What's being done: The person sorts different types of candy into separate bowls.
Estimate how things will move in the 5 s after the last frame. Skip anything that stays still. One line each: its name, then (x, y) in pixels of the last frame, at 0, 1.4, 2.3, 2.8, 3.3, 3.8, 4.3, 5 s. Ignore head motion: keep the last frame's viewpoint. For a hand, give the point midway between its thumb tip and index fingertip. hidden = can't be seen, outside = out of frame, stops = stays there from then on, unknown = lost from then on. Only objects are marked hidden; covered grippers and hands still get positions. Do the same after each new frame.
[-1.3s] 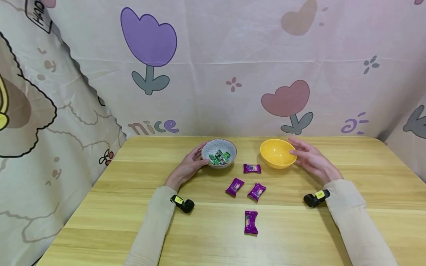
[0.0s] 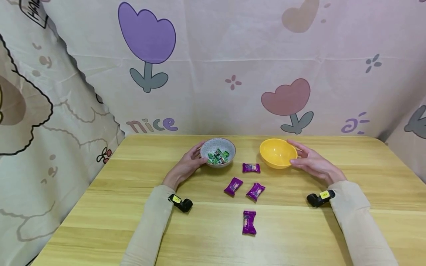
purple wrapped candy: (249, 222) (249, 222) (248, 218) (246, 217) (247, 213) (247, 194) (254, 174) (275, 149)
left hand: (201, 151) (249, 212) (247, 222) (245, 220) (247, 216) (244, 197) (252, 176) (273, 149)

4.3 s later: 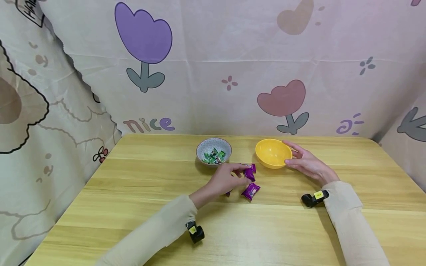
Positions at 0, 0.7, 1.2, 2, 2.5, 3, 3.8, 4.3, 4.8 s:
purple wrapped candy: (250, 174) (270, 149) (282, 144) (269, 159) stops
purple wrapped candy: (228, 194) (228, 194) (228, 194) (228, 194) (228, 194) (228, 194) (228, 194) (232, 185) (231, 186)
left hand: (247, 176) (269, 149) (280, 146) (275, 143) (269, 148) (256, 168) (229, 178) (228, 187) (227, 189)

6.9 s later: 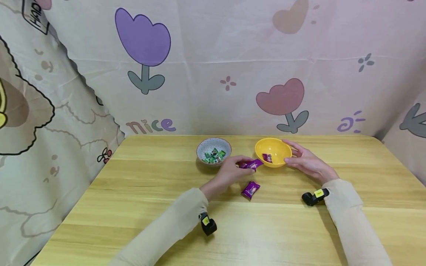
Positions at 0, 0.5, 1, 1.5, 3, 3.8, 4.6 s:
purple wrapped candy: (252, 165) (266, 151) (277, 145) (278, 145) (274, 157) stops
left hand: (251, 166) (264, 152) (275, 146) (276, 146) (252, 156) (244, 169) (246, 170)

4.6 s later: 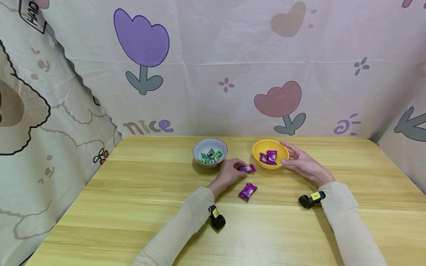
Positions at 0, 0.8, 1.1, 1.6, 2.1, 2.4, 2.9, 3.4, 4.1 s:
purple wrapped candy: (246, 169) (247, 163) (251, 162) (265, 151) (277, 150) (277, 150) (270, 160) stops
left hand: (244, 172) (245, 167) (249, 164) (266, 153) (275, 151) (276, 153) (277, 150) (274, 150) (251, 165)

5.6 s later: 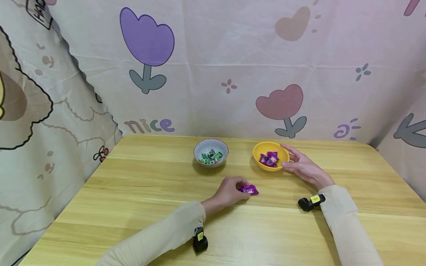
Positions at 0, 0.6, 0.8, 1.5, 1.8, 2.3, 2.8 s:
purple wrapped candy: (249, 190) (248, 183) (249, 171) (266, 151) (272, 149) (272, 148) (270, 156)
left hand: (246, 194) (246, 186) (248, 173) (266, 151) (270, 149) (270, 148) (271, 145)

